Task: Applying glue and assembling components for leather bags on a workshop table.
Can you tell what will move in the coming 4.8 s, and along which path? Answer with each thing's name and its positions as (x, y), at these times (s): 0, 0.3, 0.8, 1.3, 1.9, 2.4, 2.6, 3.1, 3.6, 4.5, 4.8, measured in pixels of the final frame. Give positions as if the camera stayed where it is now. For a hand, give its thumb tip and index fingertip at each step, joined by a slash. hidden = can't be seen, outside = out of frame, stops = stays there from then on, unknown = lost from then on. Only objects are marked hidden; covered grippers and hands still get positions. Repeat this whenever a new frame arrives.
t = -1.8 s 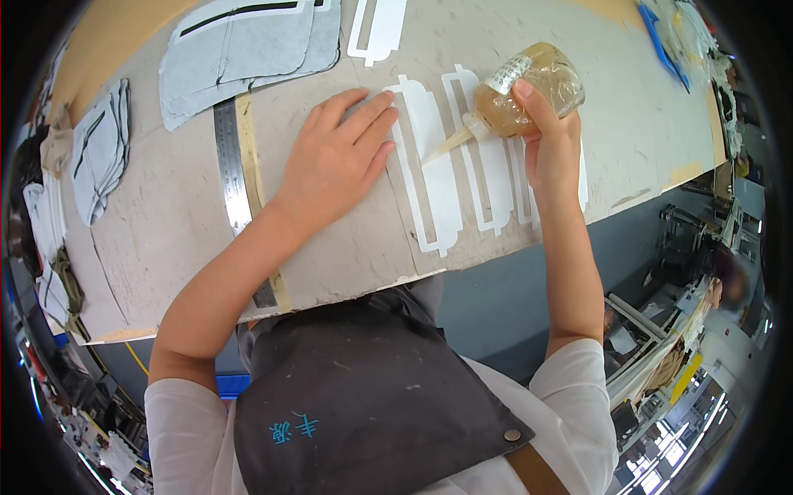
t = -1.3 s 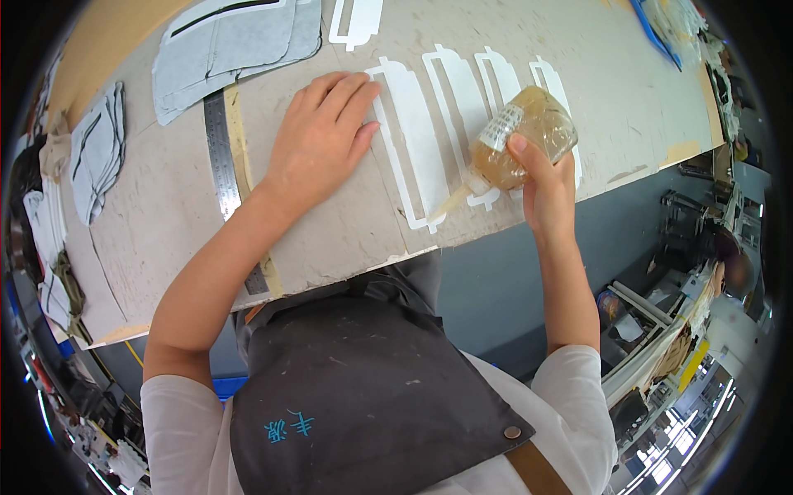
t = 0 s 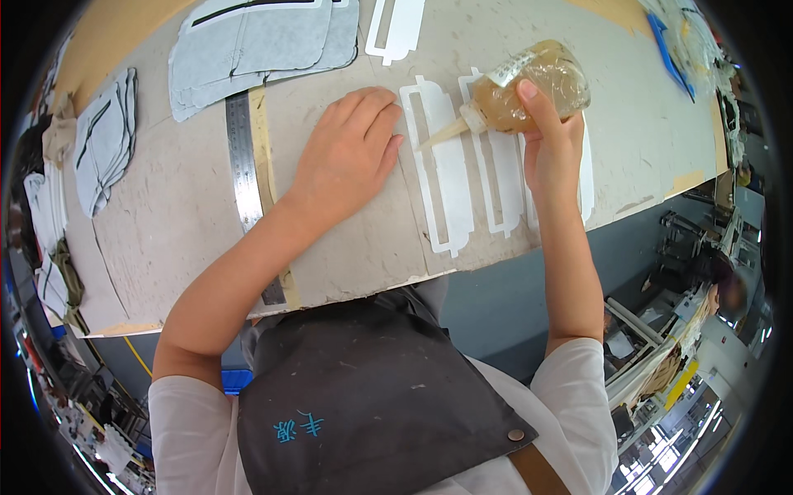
clear squeeze bottle of amber glue: (529, 88) (532, 142) (552, 180) (572, 79) (561, 117) (591, 130) (595, 74) (579, 65) (585, 136) (579, 61) (566, 58)
right hand: (522, 86)/(521, 71) (524, 142)/(521, 124) (543, 184)/(545, 156) (576, 75)/(571, 60) (559, 112)/(559, 92) (600, 128)/(583, 109) (602, 70)/(594, 56) (577, 56)/(572, 48) (585, 131)/(577, 116) (582, 53)/(576, 42) (565, 51)/(560, 39)

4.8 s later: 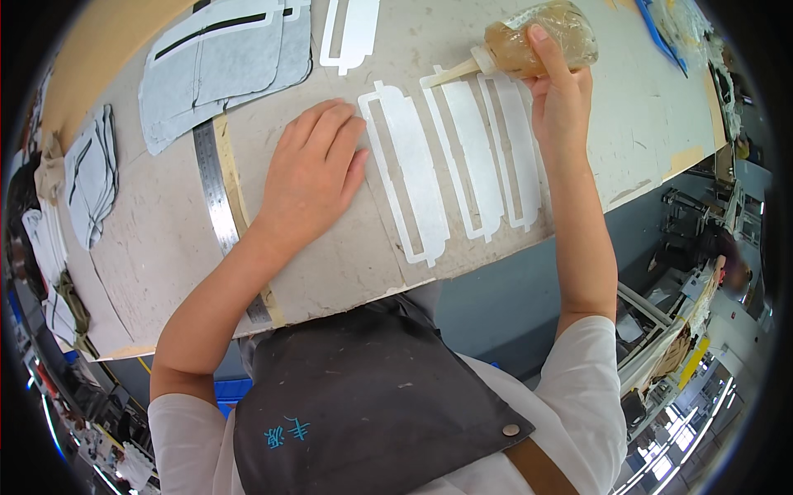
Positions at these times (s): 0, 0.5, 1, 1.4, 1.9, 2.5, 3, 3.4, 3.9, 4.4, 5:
clear squeeze bottle of amber glue: (539, 40) (551, 102) (564, 153) (569, 137) (572, 55) (581, 129) (607, 82) (583, 51) (597, 115) (598, 167) (589, 62)
left hand: (354, 154)/(361, 123) (351, 149)/(357, 121) (343, 144)/(349, 116) (340, 145)/(348, 118) (347, 153)/(353, 122) (343, 146)/(348, 118) (336, 149)/(343, 121) (335, 157)/(346, 126) (336, 152)/(343, 123) (331, 145)/(338, 117) (337, 154)/(344, 126)
right hand: (535, 32)/(531, 20) (549, 95)/(544, 82) (562, 150)/(560, 127) (573, 130)/(561, 111) (576, 48)/(571, 36) (581, 125)/(573, 108) (614, 77)/(602, 63) (588, 42)/(580, 33) (598, 106)/(591, 97) (605, 157)/(597, 141) (593, 49)/(589, 40)

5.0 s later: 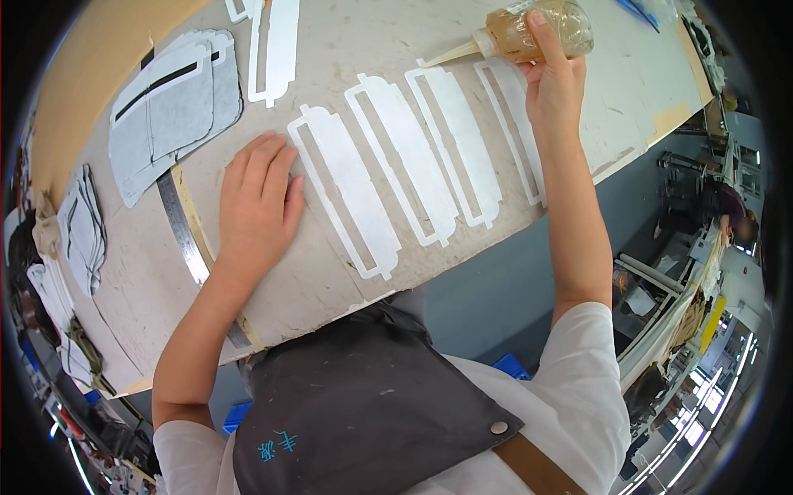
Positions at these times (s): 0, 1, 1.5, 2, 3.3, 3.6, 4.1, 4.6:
clear squeeze bottle of amber glue: (537, 31) (550, 110) (573, 146) (575, 75) (577, 129) (612, 100) (596, 52) (577, 37)
left hand: (291, 180)/(291, 152) (289, 173)/(289, 145) (285, 169)/(286, 141) (285, 174)/(285, 146) (261, 168)/(265, 140) (258, 166)/(261, 137) (270, 192)/(274, 159) unknown
right hand: (536, 15)/(534, 7) (548, 98)/(540, 92) (568, 139)/(565, 120) (579, 69)/(568, 54) (586, 119)/(564, 107) (630, 93)/(600, 73) (596, 42)/(586, 36) (577, 24)/(573, 18)

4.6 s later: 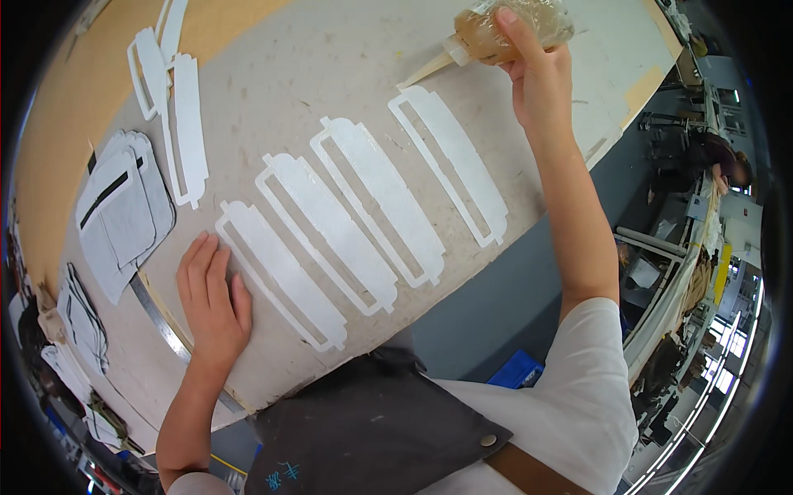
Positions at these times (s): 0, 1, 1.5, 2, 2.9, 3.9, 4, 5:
clear squeeze bottle of amber glue: (511, 27) (565, 121) (575, 152) (527, 47) (539, 102) (580, 163) (577, 163) (554, 64)
right hand: (505, 12)/(502, 5) (559, 107)/(549, 103) (577, 140)/(565, 119) (527, 33)/(517, 22) (533, 89)/(525, 82) (576, 156)/(571, 133) (575, 157)/(571, 134) (551, 47)/(549, 37)

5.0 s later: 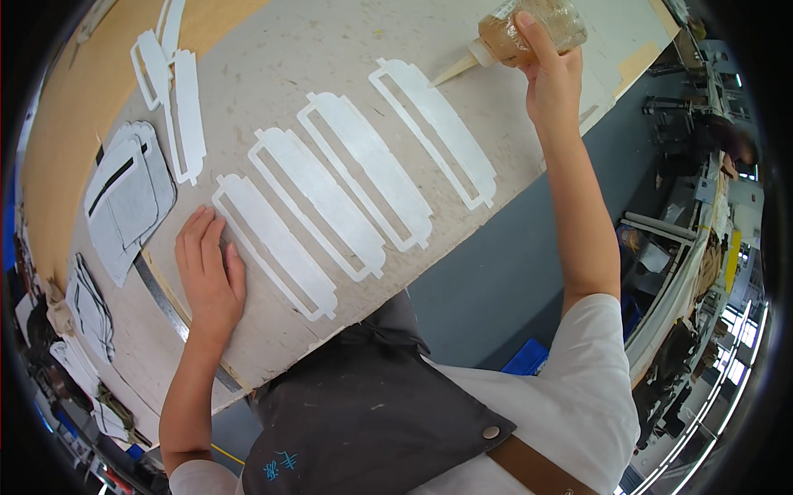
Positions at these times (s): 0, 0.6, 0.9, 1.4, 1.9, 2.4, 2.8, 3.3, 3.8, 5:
clear squeeze bottle of amber glue: (530, 30) (577, 101) (578, 93) (528, 51) stops
grey leather panel with zipper slot: (90, 312) (90, 312) (90, 312) (90, 312) (91, 320) (140, 357) (182, 333) (195, 344) (203, 340) (207, 339)
right hand: (524, 14)/(526, 8) (572, 88)/(564, 81) (571, 79)/(567, 70) (511, 30)/(528, 1) (247, 243)/(230, 226) (168, 280)/(172, 278) (204, 270)/(206, 264) (223, 260)/(246, 263) (243, 330)/(207, 295) unknown

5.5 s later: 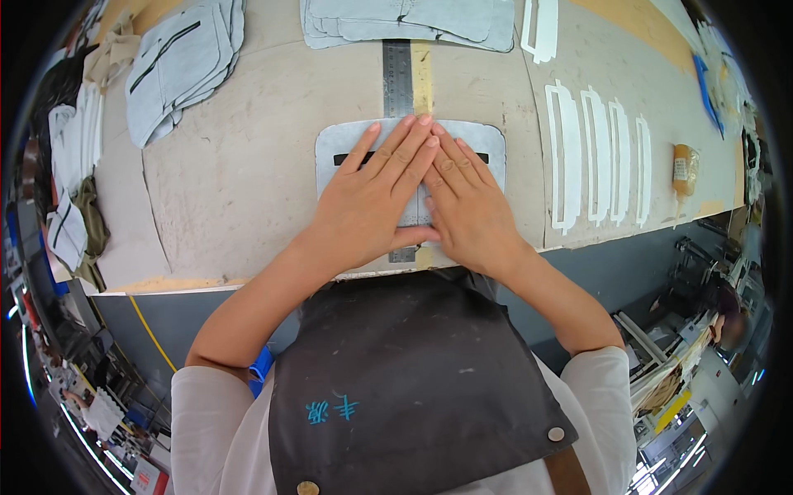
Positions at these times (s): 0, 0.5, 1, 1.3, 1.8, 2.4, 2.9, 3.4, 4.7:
white slotted reinforcement strip: (566, 156) (566, 156) (566, 156) (560, 151) (576, 144) (463, 157) (425, 147) (416, 143) (420, 142)
left hand: (432, 231)/(430, 138) (412, 242)/(406, 146) (514, 230)/(539, 202) (535, 235)/(554, 214) (536, 180)/(539, 175) (362, 162)/(354, 162) (331, 145)/(324, 149) (327, 144)/(315, 149) (334, 148)/(323, 152)
right hand: (428, 200)/(425, 146) (462, 186)/(493, 127) (594, 231)/(571, 214) (583, 234)/(554, 220) (590, 216)/(585, 192) (524, 152)/(520, 145) (506, 152)/(509, 151) (500, 139)/(502, 143) (503, 134)/(506, 142)

